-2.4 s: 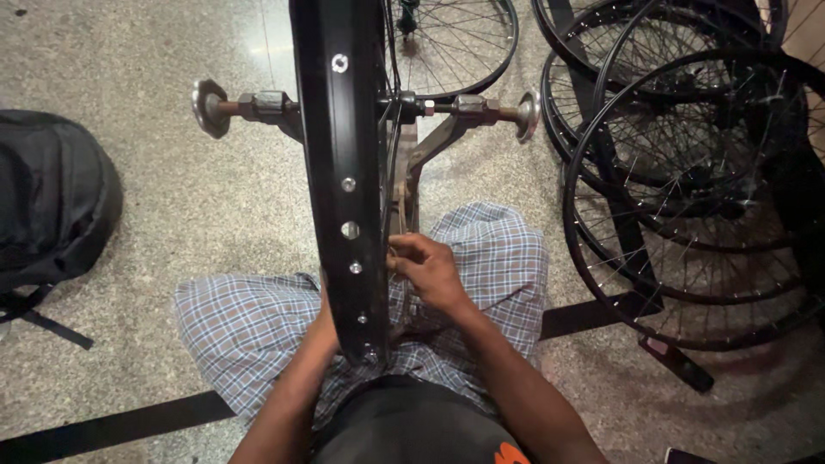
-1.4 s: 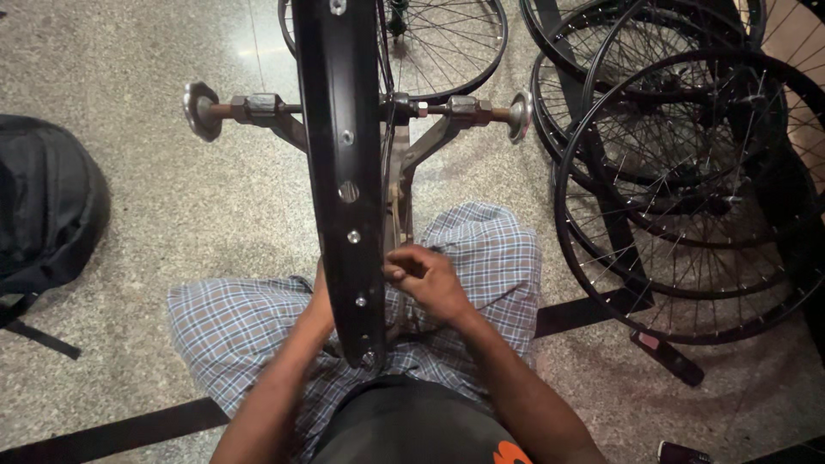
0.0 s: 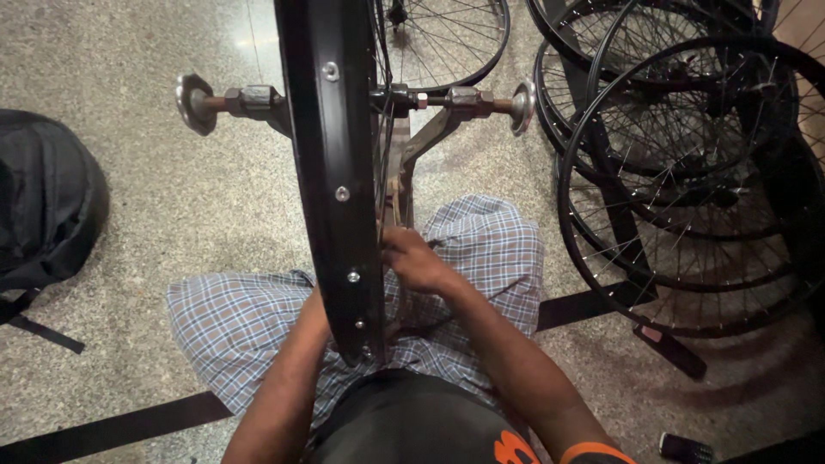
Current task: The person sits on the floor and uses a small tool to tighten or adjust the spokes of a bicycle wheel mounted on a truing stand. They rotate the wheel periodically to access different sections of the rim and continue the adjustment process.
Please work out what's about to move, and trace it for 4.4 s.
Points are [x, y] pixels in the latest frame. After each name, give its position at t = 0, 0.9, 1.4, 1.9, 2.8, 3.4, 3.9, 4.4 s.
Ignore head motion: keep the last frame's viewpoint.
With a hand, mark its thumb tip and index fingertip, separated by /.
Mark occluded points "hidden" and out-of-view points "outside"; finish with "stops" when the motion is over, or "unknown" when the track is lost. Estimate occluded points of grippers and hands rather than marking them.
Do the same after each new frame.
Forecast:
black bicycle wheel: [338, 168] [345, 168] [341, 166] [346, 168] [354, 173] [360, 172] [342, 170] [342, 167]
left hand: [379, 262]/[383, 248] [383, 251]/[385, 238] [375, 252]/[376, 241] [369, 253]/[374, 243] [373, 256]/[372, 242] [372, 253]/[371, 236] [364, 240]/[367, 235] [356, 250]/[364, 243]
right hand: [380, 253]/[362, 239] [369, 245]/[368, 231] [383, 244]/[375, 231] [381, 249]/[372, 237] [381, 252]/[369, 237] [377, 248]/[375, 236] [391, 245]/[393, 228] [379, 252]/[363, 237]

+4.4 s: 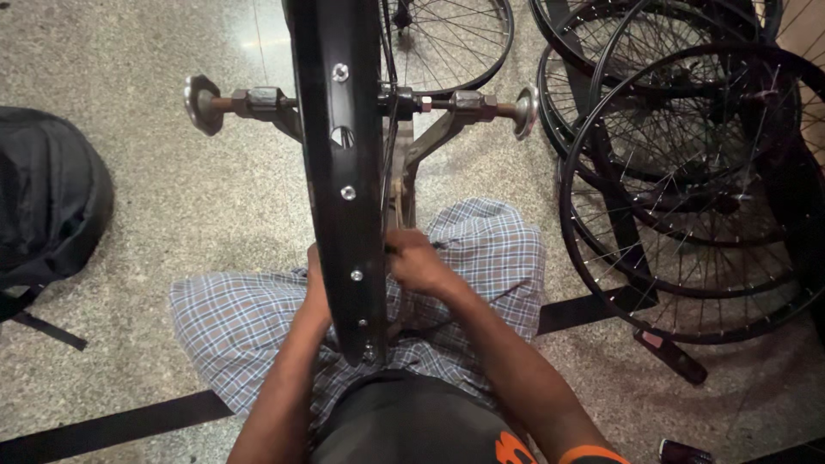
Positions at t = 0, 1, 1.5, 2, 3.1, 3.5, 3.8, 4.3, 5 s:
black bicycle wheel: [346, 168] [363, 168] [355, 165] [370, 162] [374, 164] [372, 165] [376, 165] stops
left hand: [359, 250]/[367, 243] [363, 248]/[360, 235] [300, 117]/[297, 110] [293, 33]/outside [352, 284]/[352, 274] [371, 296]/[366, 271] [372, 296]/[361, 269] [386, 297]/[371, 277] [378, 290]/[368, 273]
right hand: [381, 252]/[366, 237] [369, 261]/[371, 245] [417, 223]/[422, 212] [399, 225]/[407, 225] stops

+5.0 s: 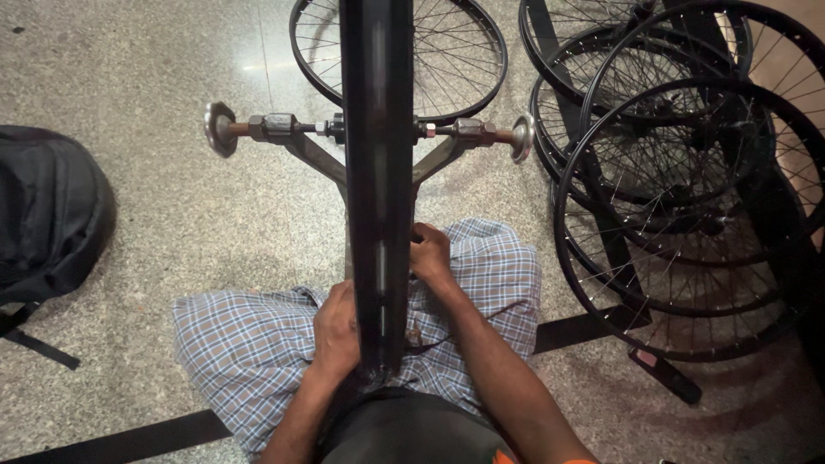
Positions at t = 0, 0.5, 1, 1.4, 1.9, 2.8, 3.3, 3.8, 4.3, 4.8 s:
black bicycle wheel: [379, 178] [380, 178] [380, 178] [380, 179] [378, 178] [374, 180] [364, 181] [335, 176] [338, 174] [346, 175]
left hand: [378, 301]/[368, 285] [383, 307]/[374, 291] [392, 306]/[372, 286] [384, 309]/[372, 285] [390, 332]/[386, 315] [384, 369]/[371, 356] [400, 335]/[381, 320] [357, 288]/[362, 279] [366, 276]/[371, 270] [380, 263]/[378, 260]
right hand: [396, 234]/[409, 241] [396, 235]/[410, 241] [396, 236]/[408, 241] [397, 232]/[408, 241] [399, 233]/[411, 237] [398, 233]/[406, 231] [404, 238]/[413, 227] [395, 249]/[397, 234] [379, 260]/[380, 253] [395, 286]/[392, 273]

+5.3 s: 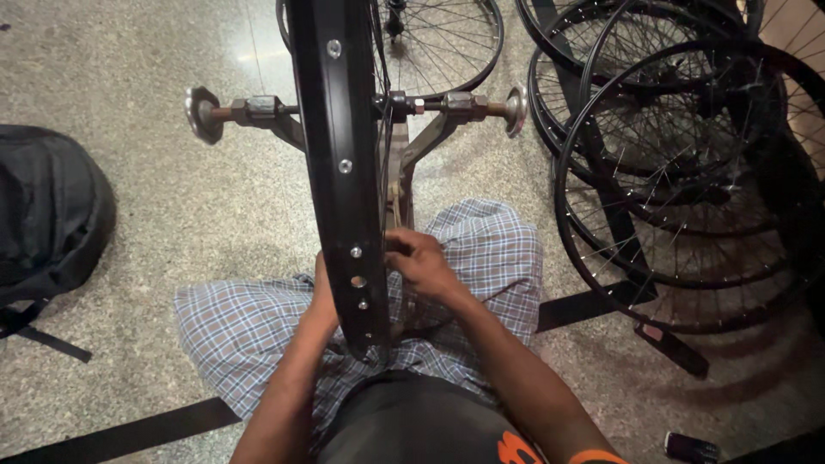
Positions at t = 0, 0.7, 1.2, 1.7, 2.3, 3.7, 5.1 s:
left hand: [366, 257]/[371, 252] [379, 260]/[376, 254] [367, 239]/[364, 227] [368, 254]/[368, 243] [376, 271]/[379, 253] [372, 275]/[385, 263] [370, 267]/[368, 260]
right hand: [384, 254]/[377, 239] [381, 270]/[376, 251] [401, 240]/[398, 222] [378, 258]/[378, 243] [381, 272]/[375, 253] [386, 276]/[382, 250] [417, 242]/[408, 219]

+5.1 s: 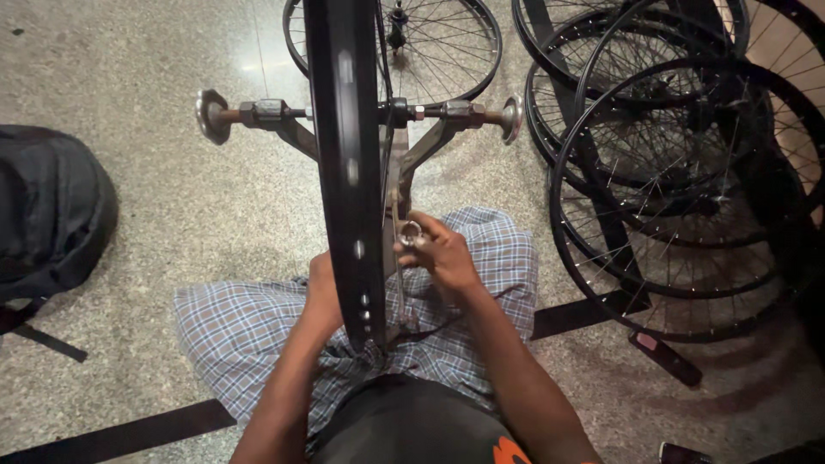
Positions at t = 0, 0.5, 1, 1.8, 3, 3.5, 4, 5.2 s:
black bicycle wheel: [351, 168] [339, 168] [361, 169] [360, 168] [367, 163] [377, 162] stops
small round metal spoke wrench: [411, 233] hidden hidden hidden [408, 242] [434, 241] hidden hidden
left hand: [371, 265]/[369, 259] [370, 258]/[371, 252] [369, 267]/[377, 271] [387, 269]/[385, 261] [378, 256]/[376, 238] [384, 257]/[384, 235] [307, 103]/[287, 71] [339, 279]/[343, 287]
right hand: [418, 242]/[409, 219] [380, 252]/[377, 245] [384, 268]/[382, 269] [388, 278]/[384, 260] [412, 241]/[403, 228] [429, 231]/[429, 220] [400, 225]/[409, 227] [398, 226]/[406, 228]

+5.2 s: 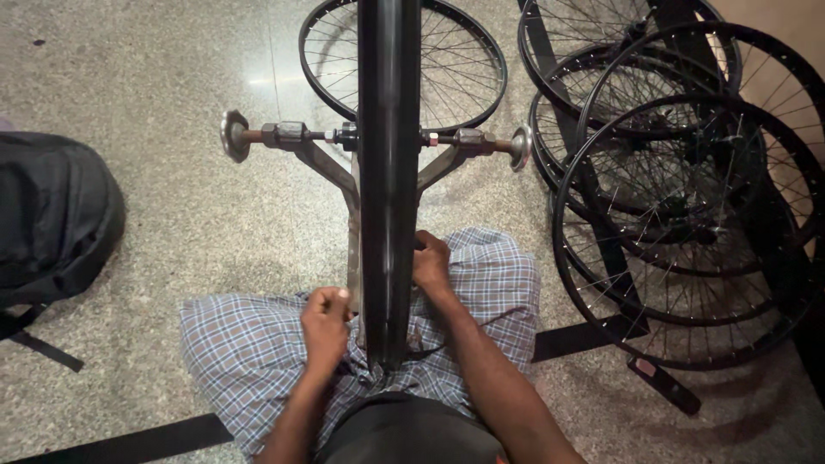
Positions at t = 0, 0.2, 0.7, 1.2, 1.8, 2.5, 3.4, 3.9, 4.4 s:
left hand: [343, 291]/[346, 299] [353, 300]/[353, 301] [371, 305]/[367, 279] [379, 290]/[378, 275] [385, 297]/[381, 285] [388, 296]/[379, 276] [383, 296]/[377, 271] [392, 340]/[391, 328] [390, 363]/[375, 348]

